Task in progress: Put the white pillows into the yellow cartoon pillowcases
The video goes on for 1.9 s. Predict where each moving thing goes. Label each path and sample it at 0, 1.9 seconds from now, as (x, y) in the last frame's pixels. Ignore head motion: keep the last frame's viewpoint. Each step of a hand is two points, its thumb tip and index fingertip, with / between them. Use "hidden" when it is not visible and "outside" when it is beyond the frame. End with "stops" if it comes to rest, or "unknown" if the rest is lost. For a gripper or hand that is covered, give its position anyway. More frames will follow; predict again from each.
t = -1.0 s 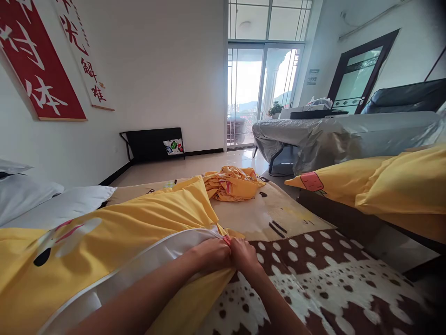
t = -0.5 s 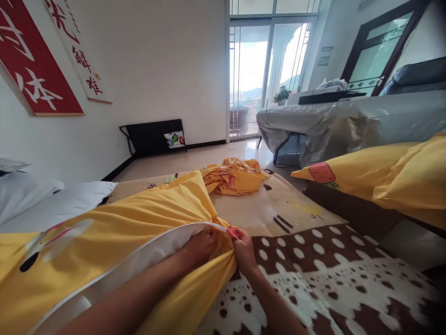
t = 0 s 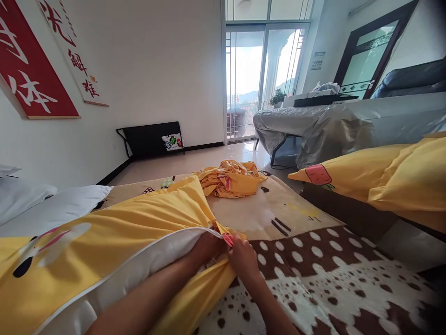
yellow cartoon pillowcase: (122, 233) (134, 232)
white pillow: (132, 273) (145, 267)
left hand: (222, 240)/(226, 243) (218, 249)/(225, 251)

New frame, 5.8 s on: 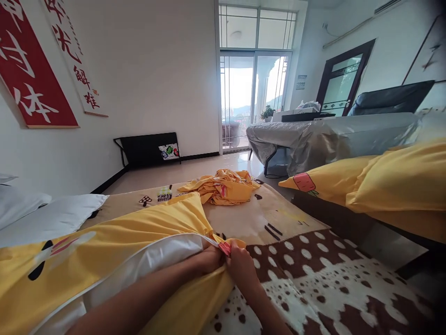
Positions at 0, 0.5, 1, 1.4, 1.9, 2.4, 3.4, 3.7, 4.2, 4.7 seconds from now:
yellow cartoon pillowcase: (125, 234) (134, 236) (134, 239) (136, 244) (134, 248) (133, 251) (137, 246) stops
white pillow: (132, 268) (143, 268) (142, 272) (145, 279) (143, 284) (143, 286) (147, 279) stops
left hand: (226, 260)/(233, 258) (221, 253)/(224, 262) (212, 257)/(217, 262) (221, 265)/(226, 268) (221, 262)/(227, 254) (217, 258)/(223, 257) (216, 264)/(223, 266) (213, 253)/(222, 254) (219, 256)/(228, 255) (213, 252)/(221, 254)
right hand: (231, 254)/(229, 249) (230, 255)/(225, 254) (216, 240)/(216, 247) (226, 261)/(225, 258) (221, 250)/(220, 251) (223, 257)/(225, 263) (221, 251)/(220, 248) (220, 249)/(221, 250) (222, 250)/(224, 256) (218, 245)/(219, 248)

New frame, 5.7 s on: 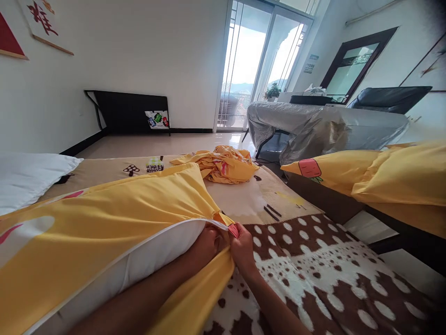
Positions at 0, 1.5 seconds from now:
left hand: (223, 240)/(232, 235) (224, 230)/(224, 241)

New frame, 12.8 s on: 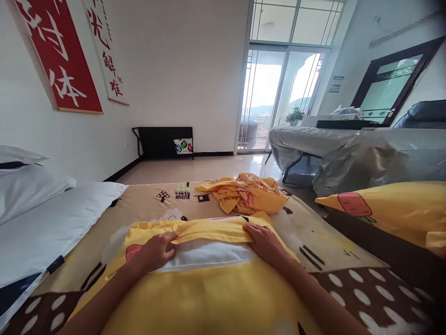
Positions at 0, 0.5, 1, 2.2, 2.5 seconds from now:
yellow cartoon pillowcase: (206, 284) (208, 308) (210, 314) (206, 298) (205, 294)
white pillow: (208, 255) (208, 265) (139, 277) (202, 279) (200, 274)
left hand: (172, 250)/(180, 238) (195, 221)/(199, 220) (197, 274)/(201, 277) (122, 271)/(133, 268) (150, 286)/(176, 258)
right hand: (250, 242)/(241, 233) (243, 250)/(234, 240) (198, 279)/(193, 270) (281, 260)/(263, 256) (276, 259)/(257, 256)

